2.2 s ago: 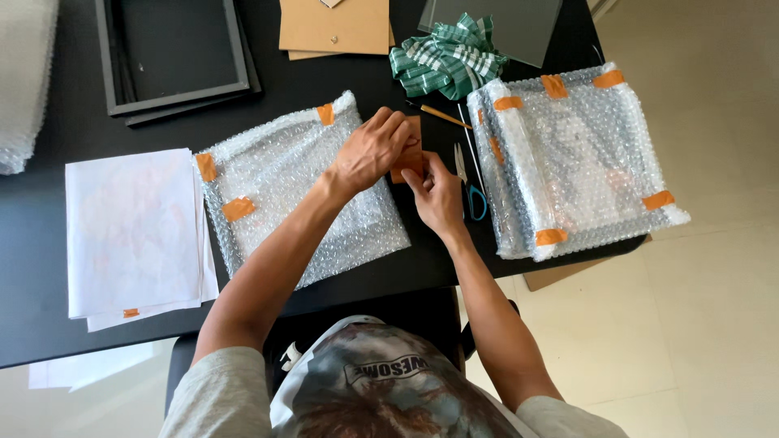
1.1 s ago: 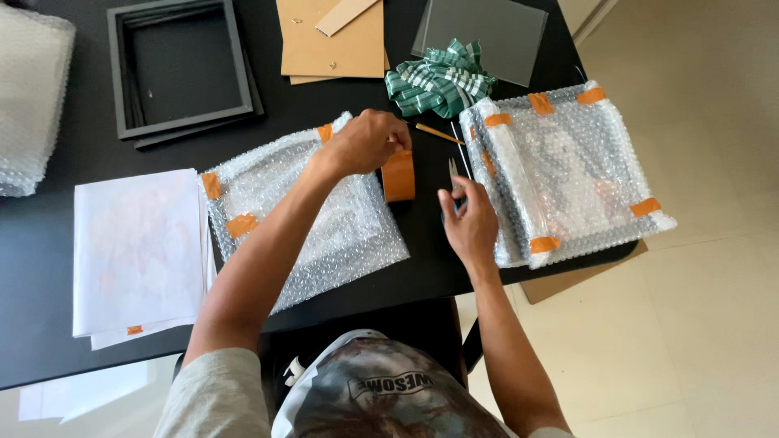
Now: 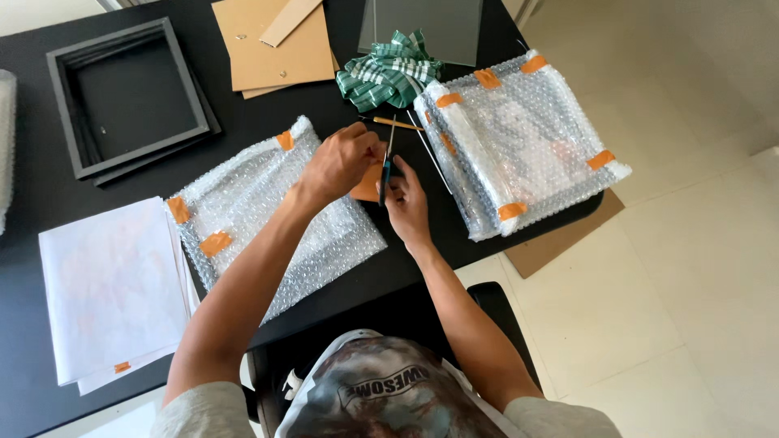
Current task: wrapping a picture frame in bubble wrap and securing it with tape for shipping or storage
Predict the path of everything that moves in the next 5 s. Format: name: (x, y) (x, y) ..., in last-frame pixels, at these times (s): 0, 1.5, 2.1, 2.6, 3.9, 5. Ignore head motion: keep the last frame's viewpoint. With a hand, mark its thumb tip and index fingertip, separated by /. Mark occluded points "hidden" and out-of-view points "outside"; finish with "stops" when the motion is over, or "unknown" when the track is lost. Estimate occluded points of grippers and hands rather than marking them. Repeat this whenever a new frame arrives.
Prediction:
blue-handled scissors: (387, 163) (428, 176) (406, 169) (405, 161) (403, 167) (400, 160)
left hand: (374, 160)/(373, 157) (383, 154)/(382, 158) (380, 154)/(381, 158) (378, 153)/(379, 156) (384, 147)/(386, 152) (386, 136)/(381, 134)
right hand: (378, 184)/(395, 159) (430, 211)/(425, 164) (407, 200)/(393, 160) (410, 184)/(398, 152) (397, 199)/(393, 153) (399, 181)/(397, 146)

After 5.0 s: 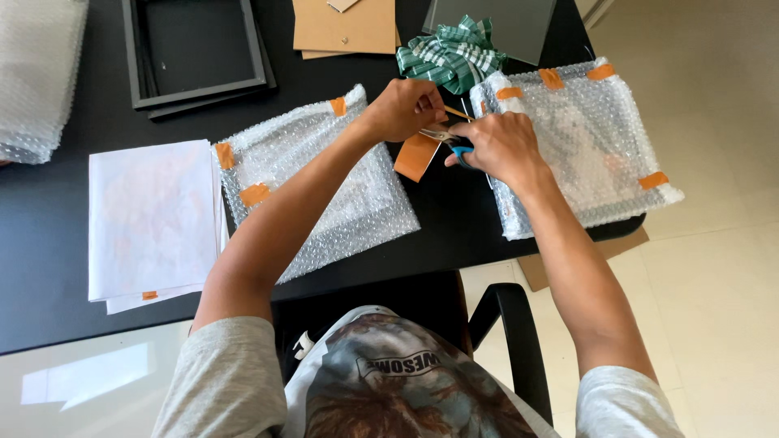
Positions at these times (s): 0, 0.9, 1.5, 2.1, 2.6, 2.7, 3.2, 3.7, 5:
blue-handled scissors: (452, 142) (474, 212) (481, 214) stops
small piece of orange tape: hidden (390, 126) (327, 194) (287, 222) (256, 222) (255, 222) (253, 215) (260, 243) (274, 244)
left hand: (443, 115)/(438, 113) (387, 146)/(387, 80) (321, 217)/(270, 143) (244, 270)/(254, 272) (260, 284)/(251, 266) (271, 284)/(264, 266) (265, 261)/(262, 254) (267, 255)/(261, 256) (264, 253)/(260, 253)
right hand: (447, 163)/(451, 128) (461, 229)/(478, 219) (332, 189)/(339, 194) (307, 268)/(284, 233) (279, 259)/(256, 239) (277, 260)/(255, 237) (276, 262)/(250, 221) (259, 264)/(250, 245) (273, 259)/(268, 239)

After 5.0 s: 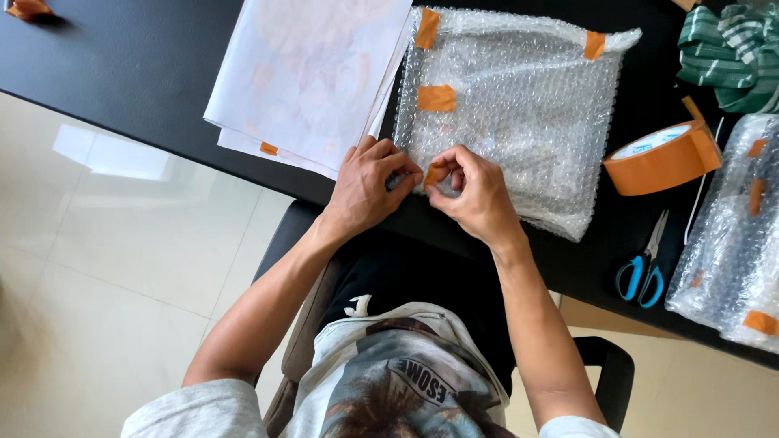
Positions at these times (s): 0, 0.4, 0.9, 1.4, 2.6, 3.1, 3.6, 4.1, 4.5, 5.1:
orange tape roll: (661, 158) (661, 158) (661, 158) (661, 158) (662, 175) (665, 182) (667, 190) (656, 191) (661, 198) (658, 203)
blue-handled scissors: (646, 262) (646, 262) (646, 262) (646, 262) (646, 262) (646, 262) (646, 262) (637, 257) (630, 261) (628, 303)
bubble-wrapped picture frame: (506, 119) (504, 119) (505, 121) (512, 122) (536, 129) stops
small piece of orange tape: (435, 175) (432, 176) (431, 177) (442, 179) hidden hidden (464, 182) hidden hidden hidden
left hand: (418, 179)/(412, 176) (418, 179)/(411, 175) (433, 190)/(426, 176) (444, 193)/(449, 163) (731, 160)/(717, 149) (727, 166)/(714, 156) (728, 175)/(715, 163) (688, 185)/(714, 170) (694, 199)/(719, 182) (691, 205)/(714, 187)
right hand: (424, 191)/(434, 168) (425, 174)/(443, 147) (443, 141)/(457, 146) (651, 211)/(654, 218) (678, 205)/(682, 190) (682, 212)/(686, 197) (686, 221)/(688, 204) (640, 289)/(657, 277) (645, 291)/(666, 281) (656, 342)/(691, 320)

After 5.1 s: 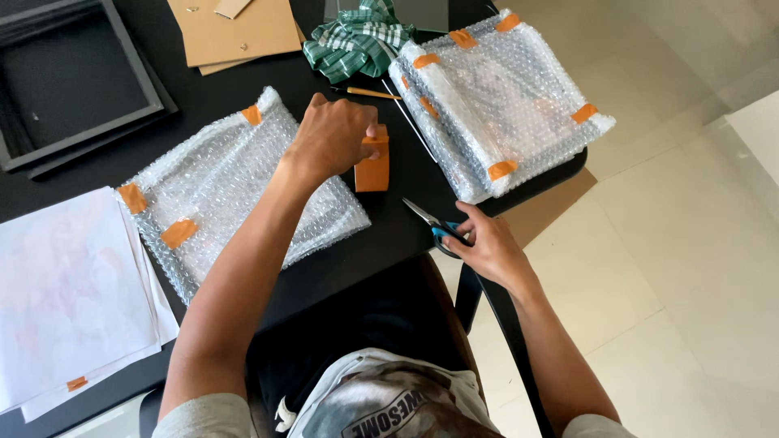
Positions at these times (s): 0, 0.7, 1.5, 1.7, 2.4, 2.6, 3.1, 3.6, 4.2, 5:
blue-handled scissors: (439, 227) (447, 182) (432, 172) (432, 172) (420, 165) (421, 164) (416, 166) (417, 165) (415, 167) (401, 165)
left hand: (369, 153)/(367, 133) (367, 155)/(364, 136) (366, 156)/(367, 138) (368, 162)/(369, 141) (375, 166)/(376, 150) (375, 168)/(379, 149) (377, 164)/(377, 150) (374, 170)/(380, 148) (379, 167)/(381, 146) (371, 173)/(381, 144)
right hand: (448, 242)/(459, 208) (454, 209)/(452, 169) (440, 207)/(446, 159) (445, 210)/(447, 159) (428, 199)/(427, 151) (429, 198)/(424, 147) (427, 195)/(419, 148) (427, 187)/(420, 148) (420, 196)/(424, 152) (401, 195)/(403, 150)

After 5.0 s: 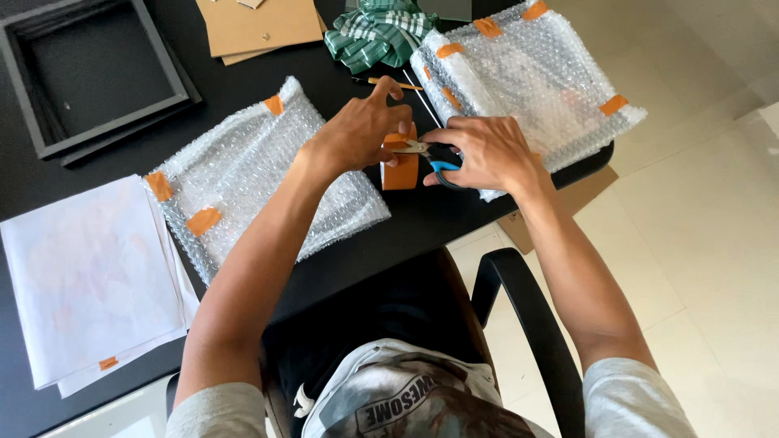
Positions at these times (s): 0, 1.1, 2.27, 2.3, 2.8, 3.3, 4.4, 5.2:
blue-handled scissors: (431, 153) (426, 154) (458, 196) stops
small piece of orange tape: hidden hidden (397, 119) (399, 117) (403, 125) (394, 122) (368, 114) (368, 114)
left hand: (393, 164)/(405, 134) (393, 164)/(402, 133) (386, 155)/(400, 119) (387, 152)/(401, 117) (382, 141)/(399, 126) (384, 139)/(391, 122) (378, 152)/(365, 118) (378, 153)/(363, 116)
right hand: (423, 186)/(426, 140) (418, 187)/(441, 146) (425, 172)/(444, 152) (416, 164)/(440, 140) (398, 165)/(422, 137) (395, 165)/(420, 138) (390, 162)/(388, 134) (389, 159)/(383, 136)

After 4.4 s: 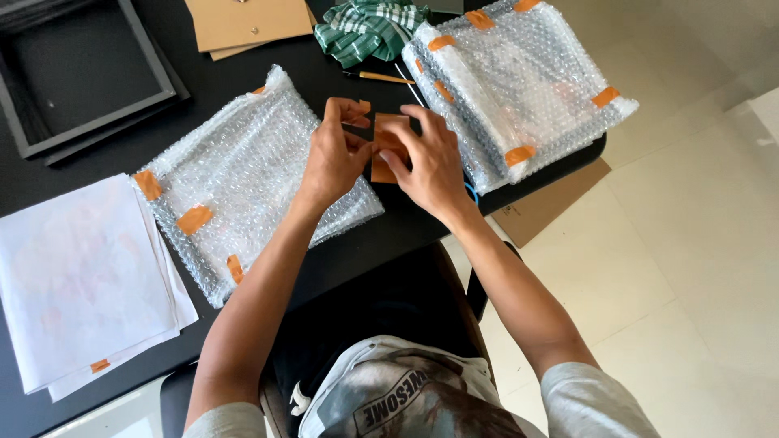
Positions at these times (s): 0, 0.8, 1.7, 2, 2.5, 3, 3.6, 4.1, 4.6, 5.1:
orange tape roll: (389, 150) (386, 150) (372, 127) stops
small piece of orange tape: (363, 107) (362, 107) (315, 148) (320, 170) (354, 170) (348, 201) (334, 180) (350, 217) (346, 200) (343, 197)
left hand: (373, 146)/(359, 111) (373, 147)/(357, 109) (321, 187)/(312, 154) (310, 203)/(321, 169) (351, 238)/(349, 214) (345, 219)/(340, 222) (340, 214)/(332, 213) (339, 214)/(332, 215) (339, 216)/(332, 215) (339, 212)/(344, 204)
right hand: (386, 156)/(383, 127) (384, 153)/(378, 129) (346, 130)/(349, 116) (322, 163)/(327, 167) (361, 163)/(367, 159) (354, 217)/(351, 207) (348, 204)/(338, 178) (352, 229)/(353, 217) (351, 213)/(342, 191) (347, 214)/(346, 184)

